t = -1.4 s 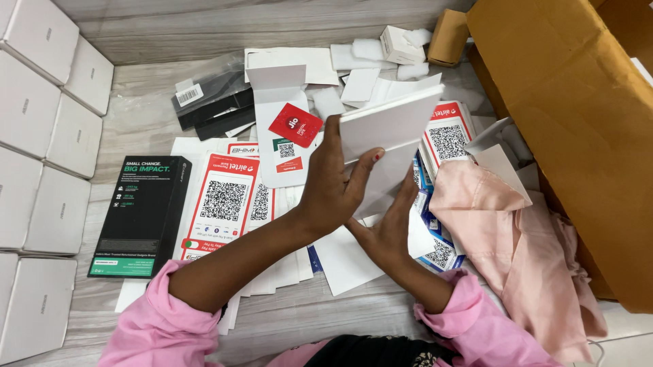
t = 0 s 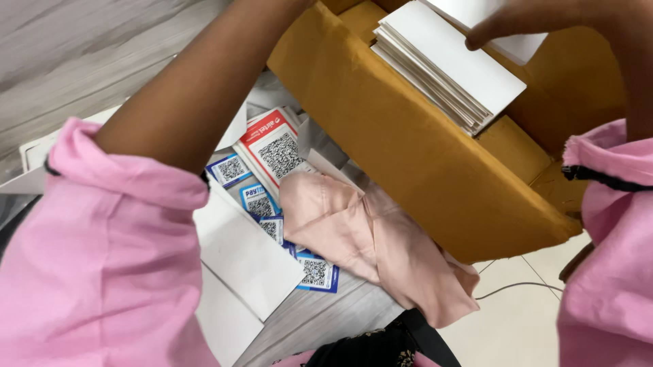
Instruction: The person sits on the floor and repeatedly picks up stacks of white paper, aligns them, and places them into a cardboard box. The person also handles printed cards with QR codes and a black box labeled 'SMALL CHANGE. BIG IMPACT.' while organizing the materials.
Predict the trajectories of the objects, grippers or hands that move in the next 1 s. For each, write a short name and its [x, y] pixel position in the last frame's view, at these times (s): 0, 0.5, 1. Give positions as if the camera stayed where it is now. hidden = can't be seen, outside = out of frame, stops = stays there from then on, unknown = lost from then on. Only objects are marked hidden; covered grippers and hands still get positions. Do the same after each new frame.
stack of white paper sleeves: hidden [481, 41] [471, 50]

